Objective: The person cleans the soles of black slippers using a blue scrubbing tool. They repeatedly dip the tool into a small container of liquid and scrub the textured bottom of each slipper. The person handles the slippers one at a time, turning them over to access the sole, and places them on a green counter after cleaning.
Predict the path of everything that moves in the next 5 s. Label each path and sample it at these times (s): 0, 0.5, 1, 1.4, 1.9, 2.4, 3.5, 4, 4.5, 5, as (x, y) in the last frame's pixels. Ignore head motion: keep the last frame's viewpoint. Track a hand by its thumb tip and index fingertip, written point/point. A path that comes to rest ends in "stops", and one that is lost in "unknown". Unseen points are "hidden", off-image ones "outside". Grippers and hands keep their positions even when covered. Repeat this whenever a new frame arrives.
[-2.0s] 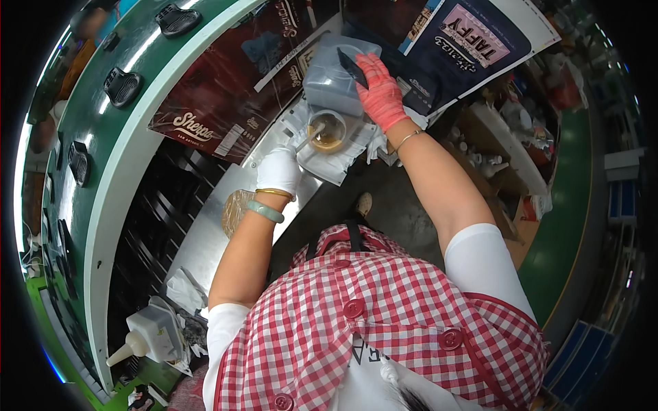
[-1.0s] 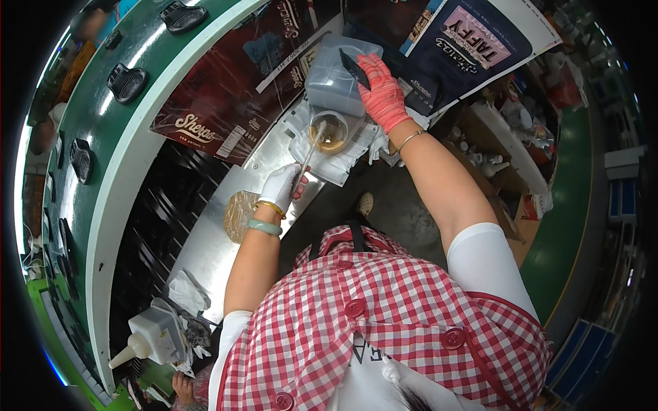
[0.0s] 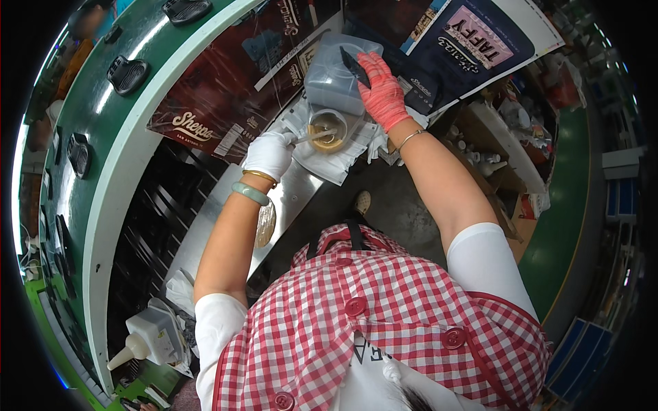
blue scrubbing brush: (357, 66) (357, 66) (358, 66) (359, 66) (358, 63) (306, 186) (270, 205) (270, 210) stops
thin long-handled brush: (309, 138) (309, 142) (307, 139) (312, 142) (305, 141) (249, 238) (232, 245) (231, 244) (239, 248) (237, 248)
left hand: (290, 146)/(291, 142) (291, 161)/(292, 157) (299, 161)/(297, 154) (296, 161)/(299, 162) (295, 162)/(296, 166) (242, 247)/(244, 246) (222, 260)/(228, 265) (222, 258)/(219, 262) (235, 261)/(241, 270) (233, 263)/(230, 268)

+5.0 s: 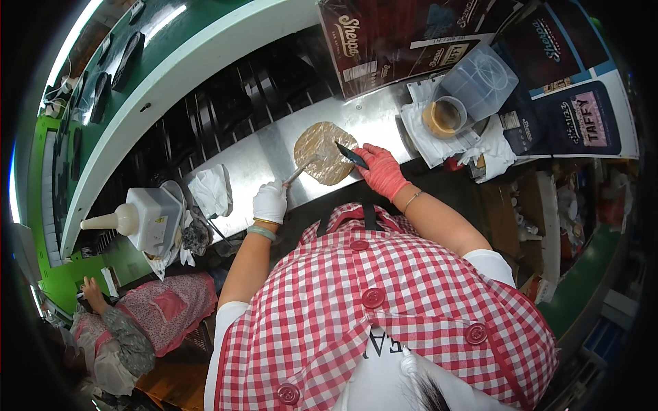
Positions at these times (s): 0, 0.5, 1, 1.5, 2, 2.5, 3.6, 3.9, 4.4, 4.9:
blue scrubbing brush: (352, 156) (352, 155) (350, 156) (347, 154) (349, 154) (350, 156) (349, 156) (348, 158) (348, 156) (318, 125)
thin long-handled brush: (298, 173) (300, 173) (292, 170) (283, 171) (295, 157) (289, 154) (294, 146) (292, 149) (267, 151) (248, 194)
round tape-wrapped brown pad: (326, 153) (326, 153) (326, 153) (326, 153) (326, 153) (326, 153) (326, 153) (326, 153) (324, 153) (304, 165)
left hand: (286, 185)/(279, 188) (286, 182)/(290, 196) (283, 180)/(276, 185) (272, 187)/(267, 193) (287, 169)/(285, 173) (282, 164)/(276, 169) (285, 154)/(283, 167) (280, 157)/(275, 160) (258, 165)/(253, 167) (255, 210)/(258, 209)
right hand: (359, 170)/(357, 151) (358, 170)/(356, 151) (357, 169)/(355, 151) (355, 168)/(353, 151) (356, 168)/(356, 151) (357, 169)/(356, 151) (356, 170)/(355, 152) (356, 171)/(355, 153) (356, 171)/(354, 153) (319, 135)/(321, 124)

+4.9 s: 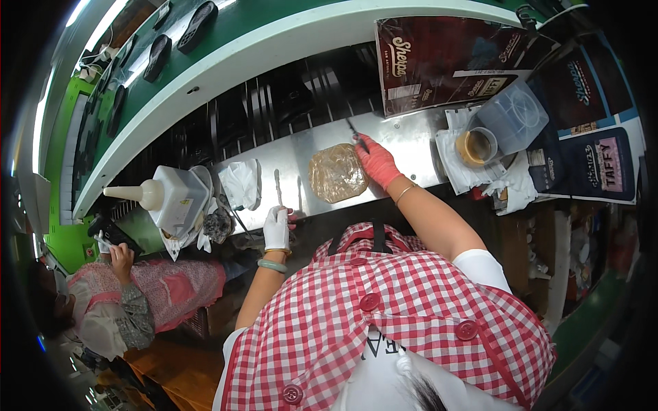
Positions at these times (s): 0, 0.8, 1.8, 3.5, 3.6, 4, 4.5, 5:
blue scrubbing brush: (358, 137) (390, 165) (437, 187) (504, 155) (502, 156) (487, 153) (489, 155) (486, 160)
thin long-handled brush: (279, 192) (289, 170) (286, 183) stops
round tape-wrapped brown pad: (338, 173) (320, 166) stops
black slipper sole: (157, 58) (157, 58) (206, 17) (386, 193) (386, 194) (392, 191) (415, 154) (402, 162)
left hand: (284, 208)/(286, 208) (284, 185)/(282, 179) (213, 31)/(187, 29) (360, 200)/(375, 203) (360, 199)/(376, 202) (372, 193)/(389, 189) (395, 163)/(401, 144) (379, 165)/(393, 154)
right hand: (358, 147)/(360, 137) (384, 180)/(380, 177) (434, 200)/(434, 192) (512, 161)/(512, 152) (509, 159)/(509, 152) (494, 154)/(494, 150) (499, 152)/(496, 149) (501, 157)/(496, 157)

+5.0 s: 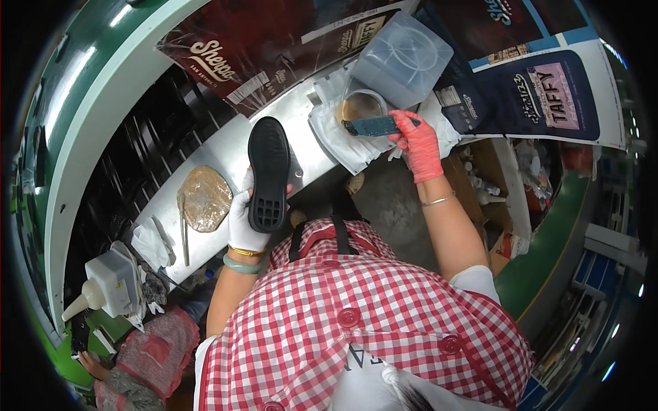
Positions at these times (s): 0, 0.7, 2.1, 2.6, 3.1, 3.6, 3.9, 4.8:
blue scrubbing brush: (377, 125) (280, 179) (259, 237) (246, 233) (280, 222) (335, 130) (320, 156) (292, 171)
black slipper sole: (268, 175) (258, 183) (288, 222) (287, 225) (289, 220) (240, 179) (263, 190) (260, 175)
left hand: (245, 189)/(260, 165) (203, 201)/(250, 166) (236, 171)/(298, 183) (266, 191)/(291, 201) (241, 166)/(294, 200) (225, 196)/(240, 171) (237, 198)/(265, 190) (234, 192)/(266, 172)
right hand: (396, 116)/(391, 116) (302, 155)/(293, 155) (250, 218)/(257, 214) (235, 220)/(241, 217) (285, 206)/(283, 204) (373, 102)/(354, 106) (350, 134)/(337, 136) (293, 154)/(298, 148)

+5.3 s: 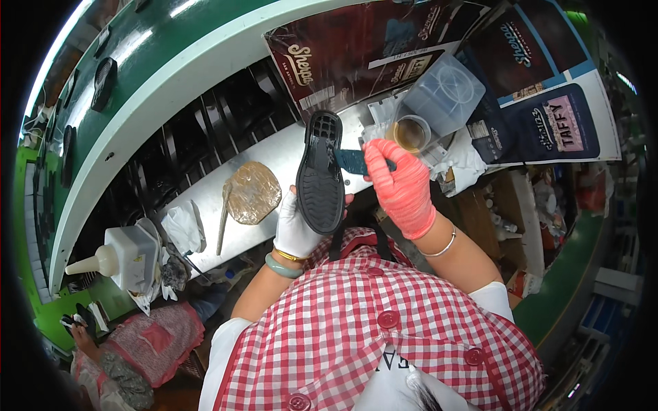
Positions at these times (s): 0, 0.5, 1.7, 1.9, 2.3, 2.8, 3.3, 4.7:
blue scrubbing brush: (359, 162) (361, 156) (349, 191) (347, 197) (334, 205) (320, 208) (331, 212) (338, 216)
black slipper sole: (321, 172) (324, 172) (331, 159) (334, 162) (343, 190) (337, 213) (337, 218) (331, 214)
left hand: (288, 185)/(324, 175) (288, 187)/(329, 178) (289, 168)/(333, 159) (291, 167)/(336, 161) (308, 172)/(346, 179) (324, 194)/(341, 207) (329, 205)/(345, 207) (312, 181)/(335, 209)
right hand: (370, 153)/(366, 151) (389, 141)/(374, 141) (366, 169)/(355, 176) (362, 175)/(351, 180) (339, 181)/(333, 189) (318, 188)/(318, 193) (326, 195)/(326, 199) (368, 242)/(356, 226)

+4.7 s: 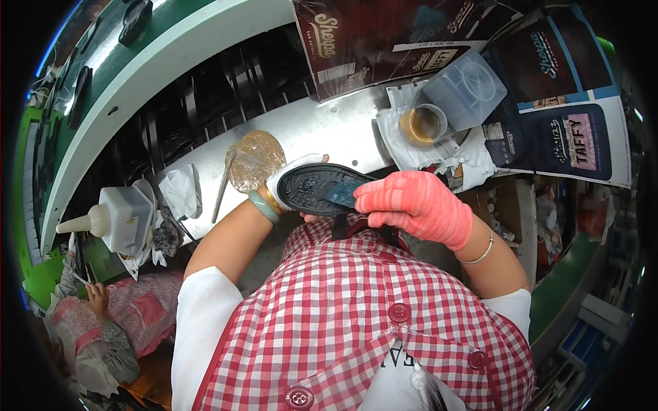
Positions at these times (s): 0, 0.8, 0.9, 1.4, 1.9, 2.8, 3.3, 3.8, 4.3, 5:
blue scrubbing brush: (347, 193) (407, 129) (408, 128) (395, 144) (406, 122) (393, 154) (435, 145) (450, 139) (478, 147) (447, 140)
black slipper sole: (337, 192) (334, 165) (335, 165) (340, 168) (338, 163) (350, 169) (341, 156) (343, 150) (284, 77) (140, 4)
left hand: (321, 155)/(342, 187) (288, 184)/(343, 175) (290, 185)/(344, 178) (297, 182)/(348, 174) (298, 183)/(347, 169) (311, 186)/(354, 167) (307, 172)/(346, 156) (316, 177)/(342, 149) (230, 100)/(281, 76) outside
right hand: (375, 224)/(365, 205) (437, 125)/(426, 113) (437, 124)/(426, 115) (415, 133)/(404, 130) (436, 120)/(424, 112) (416, 142)/(403, 140) (470, 141)/(457, 134) (491, 144)/(477, 132) (515, 161)/(503, 151) (479, 145)/(463, 135)

